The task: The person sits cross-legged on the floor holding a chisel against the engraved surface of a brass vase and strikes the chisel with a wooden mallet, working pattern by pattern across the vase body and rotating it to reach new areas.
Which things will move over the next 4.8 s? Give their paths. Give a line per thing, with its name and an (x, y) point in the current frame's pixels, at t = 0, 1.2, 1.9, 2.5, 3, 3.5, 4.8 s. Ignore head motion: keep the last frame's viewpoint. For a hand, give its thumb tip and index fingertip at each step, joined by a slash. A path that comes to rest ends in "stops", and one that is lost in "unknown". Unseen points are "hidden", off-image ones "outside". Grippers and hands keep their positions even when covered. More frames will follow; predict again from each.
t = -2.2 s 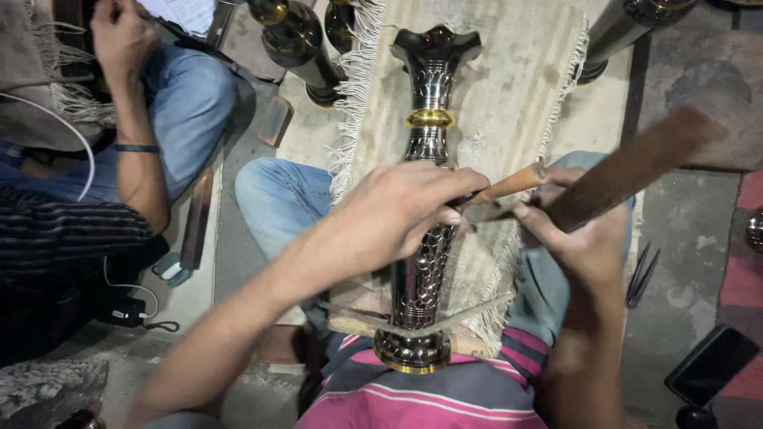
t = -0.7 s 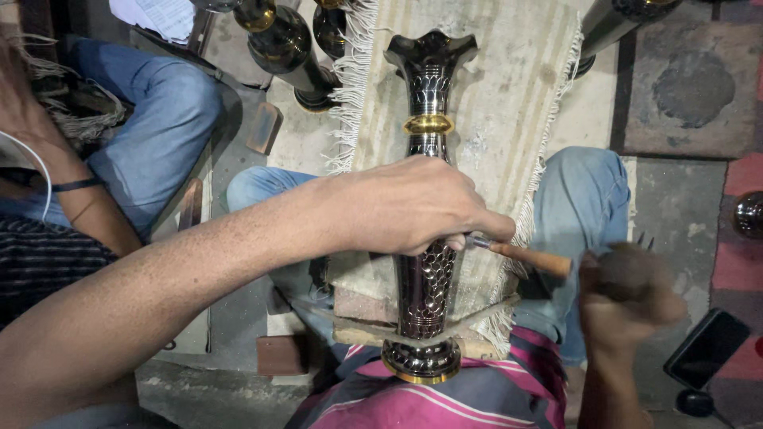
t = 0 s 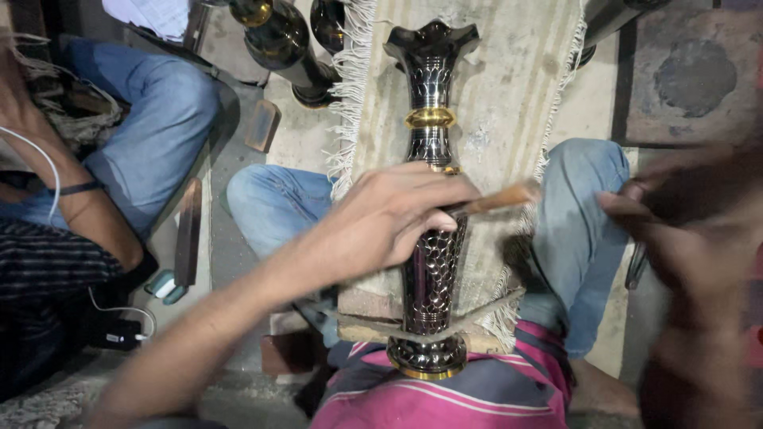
wooden-handled chisel: (491, 201) (471, 176) (506, 195) (517, 246) (494, 222) (428, 193) (460, 177)
wooden mallet stick: (691, 191) (557, 71) (689, 169) (665, 282) (658, 214) (504, 103) (579, 58)
left hand: (452, 227)/(468, 199) (449, 216)/(450, 175) (465, 222)/(489, 195) (462, 240)/(489, 230) (451, 240)/(474, 215) (423, 219)/(418, 193) (441, 220)/(441, 176)
right hand: (617, 203)/(640, 174) (604, 132)/(615, 76) (605, 192)/(630, 176) (587, 252)/(605, 256) (603, 217)/(629, 210) (560, 129)/(556, 71) (588, 109)/(602, 75)

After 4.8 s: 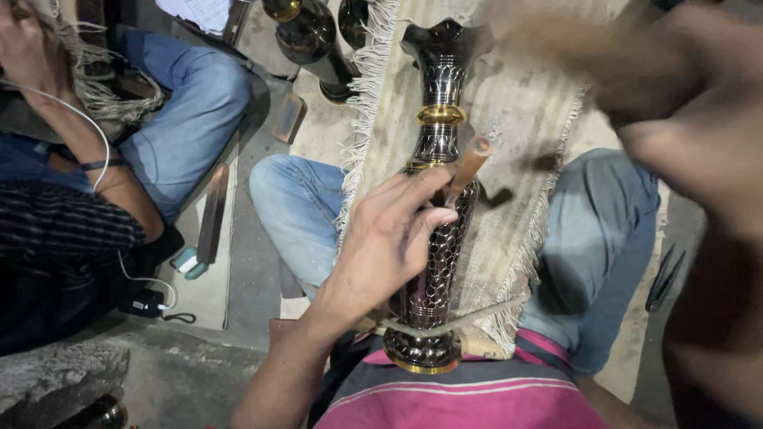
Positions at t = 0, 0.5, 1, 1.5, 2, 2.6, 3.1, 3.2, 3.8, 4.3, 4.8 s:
wooden-handled chisel: (466, 174) (450, 177) (422, 188) (475, 181) (496, 212) (388, 200) (377, 197) (397, 178) (391, 176) (439, 151) (500, 177)
wooden mallet stick: (596, 60) (620, 57) (505, 104) (656, 100) (609, 187) (587, 119) (385, 126) (399, 118) (346, 92) (559, 64) (658, 165)
left hand: (444, 216)/(446, 172) (441, 212)/(436, 178) (435, 215)/(425, 189) (446, 220)/(454, 178) (455, 231)/(476, 198) (421, 223)/(403, 201) (415, 211)/(397, 197) (424, 200)/(405, 180) (426, 196)/(400, 185) (442, 191)/(432, 154) (458, 207)/(482, 166)
right hand: (602, 113)/(618, 78) (580, 129)/(589, 99) (614, 129)/(599, 83) (612, 165)/(589, 107) (608, 194)/(629, 168) (524, 189)/(574, 139) (539, 148)/(445, 63) (517, 130)/(437, 40) (526, 89)/(430, 13) (670, 116)/(626, 62) (666, 197)/(683, 172)

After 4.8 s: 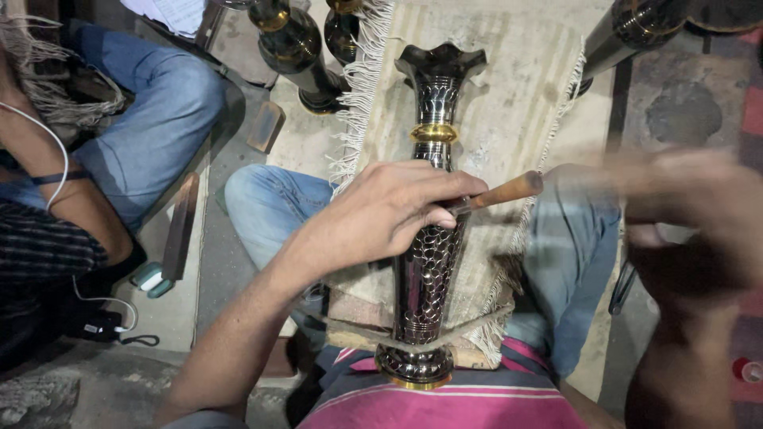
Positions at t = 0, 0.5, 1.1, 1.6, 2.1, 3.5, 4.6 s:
wooden-handled chisel: (496, 194) (392, 187) (232, 169) (334, 228) (342, 232) (326, 222) (299, 223)
wooden mallet stick: (638, 185) (474, 28) (637, 235) (568, 328) stops
black vase with gold bands: (292, 45) (292, 45) (292, 45) (292, 45) (297, 27) outside outside
black vase with gold bands: (342, 33) (342, 33) (342, 33) (342, 33) (357, 3) outside outside
left hand: (456, 222)/(478, 183) (419, 208)/(404, 194) (283, 185)/(263, 168) (354, 239)/(346, 225) (363, 239)/(353, 229) (354, 238)/(340, 221) (331, 239)/(312, 223)
right hand: (636, 212)/(651, 190) (578, 122)/(507, 39) (601, 254)/(625, 243) unknown

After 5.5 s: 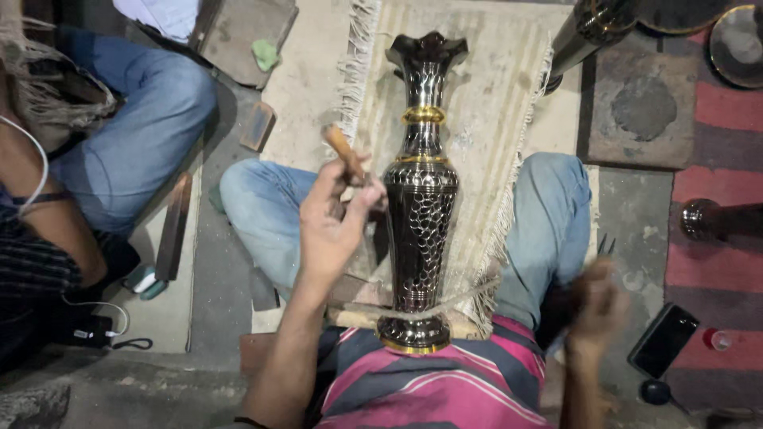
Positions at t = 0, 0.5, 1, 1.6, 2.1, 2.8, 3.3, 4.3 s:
wooden-handled chisel: (351, 161) (343, 189) (340, 105) (363, 224) (317, 127) (380, 87) (372, 100) (376, 244)
wooden mallet stick: (572, 304) (597, 209) (451, 119) (511, 190) (466, 144) (479, 154) (472, 170) (455, 174)
left hand: (373, 188)/(363, 158) (371, 208)/(352, 175) (376, 111)/(346, 80) (393, 239)/(375, 215) (371, 145)/(341, 127) (398, 107)/(378, 82) (393, 120)/(377, 94) (396, 253)/(379, 242)
right hand: (608, 263)/(607, 260) (536, 218)/(556, 202) (438, 204)/(469, 160) (460, 216)/(482, 188) (443, 223)/(463, 165) (426, 236)/(463, 171) (425, 250)/(477, 207) (505, 199)/(482, 141)

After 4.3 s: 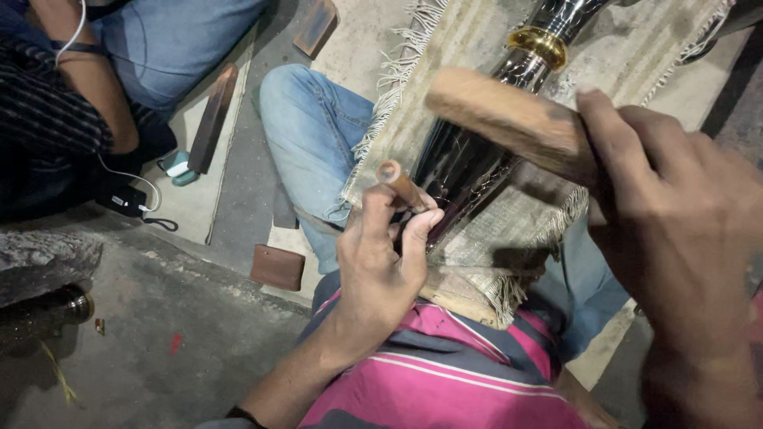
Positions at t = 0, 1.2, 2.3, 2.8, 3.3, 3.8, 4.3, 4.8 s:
wooden-handled chisel: (408, 192) (419, 201) (528, 257) (494, 205) (409, 209) (449, 149) (516, 212) (515, 225)
wooden mallet stick: (536, 129) (551, 144) (667, 281) (711, 202) (461, 144) (682, 152) (726, 201) (664, 210)
left hand: (428, 210)/(411, 191) (432, 210)/(414, 187) (468, 228)/(523, 233) (457, 220)/(475, 196) (431, 216)/(411, 208) (441, 194)/(444, 146) (453, 213)/(509, 194) (442, 209)/(505, 205)
right hand: (589, 180)/(592, 90) (622, 140)/(601, 47) (629, 283)/(682, 256) (634, 214)/(664, 156) (591, 167)/(526, 46) (562, 186)/(597, 146) (620, 193)/(667, 164) (663, 184)/(725, 146)

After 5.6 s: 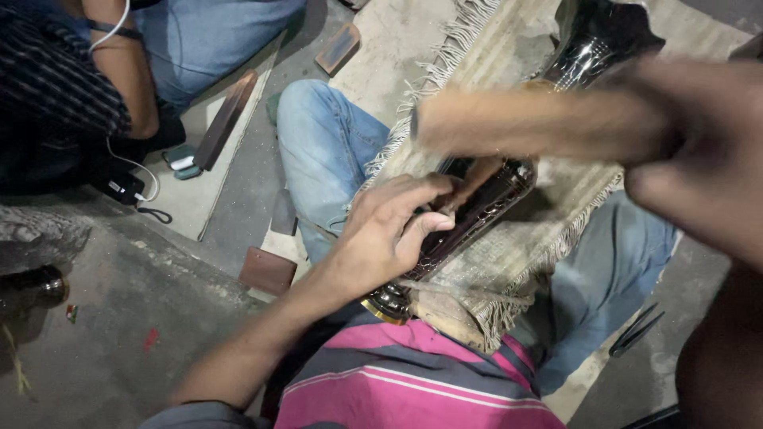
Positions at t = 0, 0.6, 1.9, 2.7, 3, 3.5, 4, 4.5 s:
wooden-handled chisel: (470, 187) (416, 185) hidden hidden hidden hidden (425, 211) (470, 209)
wooden mallet stick: (572, 125) (494, 115) (421, 193) (465, 195) (460, 185) (424, 171) (436, 133) (596, 162)
left hand: (446, 219)/(449, 186) (431, 217)/(419, 202) (430, 237)/(411, 223) (425, 239)/(415, 217) (426, 237)/(415, 222) (432, 231)/(415, 216) (443, 231)/(433, 222) (456, 237)/(453, 222)
right hand: (604, 168)/(595, 91) (590, 133)/(548, 62) (482, 179)/(457, 104) (558, 220)/(506, 122) (522, 185)/(489, 101) (415, 155)/(423, 77) (598, 182)/(570, 105) (662, 228)/(650, 131)

